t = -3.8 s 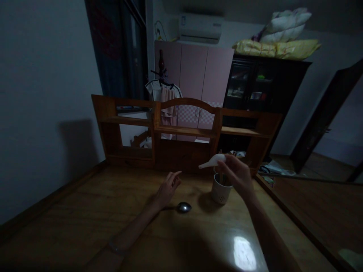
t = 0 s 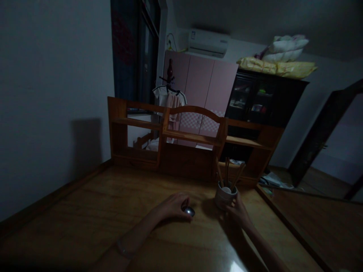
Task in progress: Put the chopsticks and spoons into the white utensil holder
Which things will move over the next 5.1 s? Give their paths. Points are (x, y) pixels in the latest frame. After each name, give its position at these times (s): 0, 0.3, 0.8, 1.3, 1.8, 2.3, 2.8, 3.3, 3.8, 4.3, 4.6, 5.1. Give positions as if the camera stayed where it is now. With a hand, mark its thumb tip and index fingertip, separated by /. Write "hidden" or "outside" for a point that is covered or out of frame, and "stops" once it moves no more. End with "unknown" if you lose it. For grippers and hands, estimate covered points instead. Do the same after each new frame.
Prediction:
metal spoon: (187, 211) (187, 205) (189, 192) (201, 205) (256, 175) (244, 179) (240, 180) (240, 181) (242, 177) (238, 182) stops
left hand: (191, 222)/(187, 207) (191, 218)/(189, 202) (183, 200)/(199, 187) (197, 214)/(207, 210) (196, 207)/(198, 190) (195, 203)/(198, 188) (194, 202)/(198, 188) stops
right hand: (222, 203)/(231, 186) (225, 203)/(232, 186) (235, 210)/(235, 206) (212, 208)/(207, 202) (274, 172)/(272, 168) (250, 173)/(248, 173) (245, 175)/(243, 174) (243, 176)/(241, 174) (248, 171)/(246, 170) (240, 179)/(239, 178) (240, 179)/(239, 178) (245, 173)/(243, 173)

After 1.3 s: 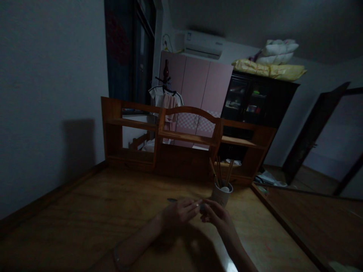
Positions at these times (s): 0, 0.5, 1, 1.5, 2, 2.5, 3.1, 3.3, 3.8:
metal spoon: (197, 205) (250, 173) (239, 178) (235, 179) (236, 180) (237, 176) (234, 181) stops
left hand: (193, 214)/(203, 209) (192, 207)/(194, 190) (191, 203)/(194, 188) stops
right hand: (208, 207)/(203, 202) (266, 170)/(265, 166) (245, 172)/(243, 172) (240, 174)/(238, 173) (238, 175)/(236, 173) (243, 170)/(241, 169) (235, 178)/(234, 177) (235, 178)/(234, 177) (240, 171)/(238, 172)

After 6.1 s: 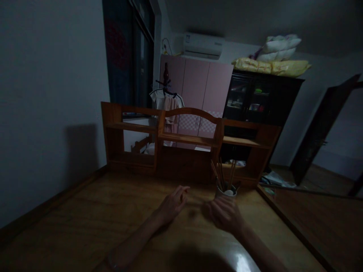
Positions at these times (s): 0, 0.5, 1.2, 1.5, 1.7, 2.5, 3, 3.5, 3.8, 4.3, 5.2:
left hand: (186, 198)/(190, 189) (185, 196)/(188, 196) stops
right hand: (210, 206)/(212, 212) (195, 213)/(198, 223) stops

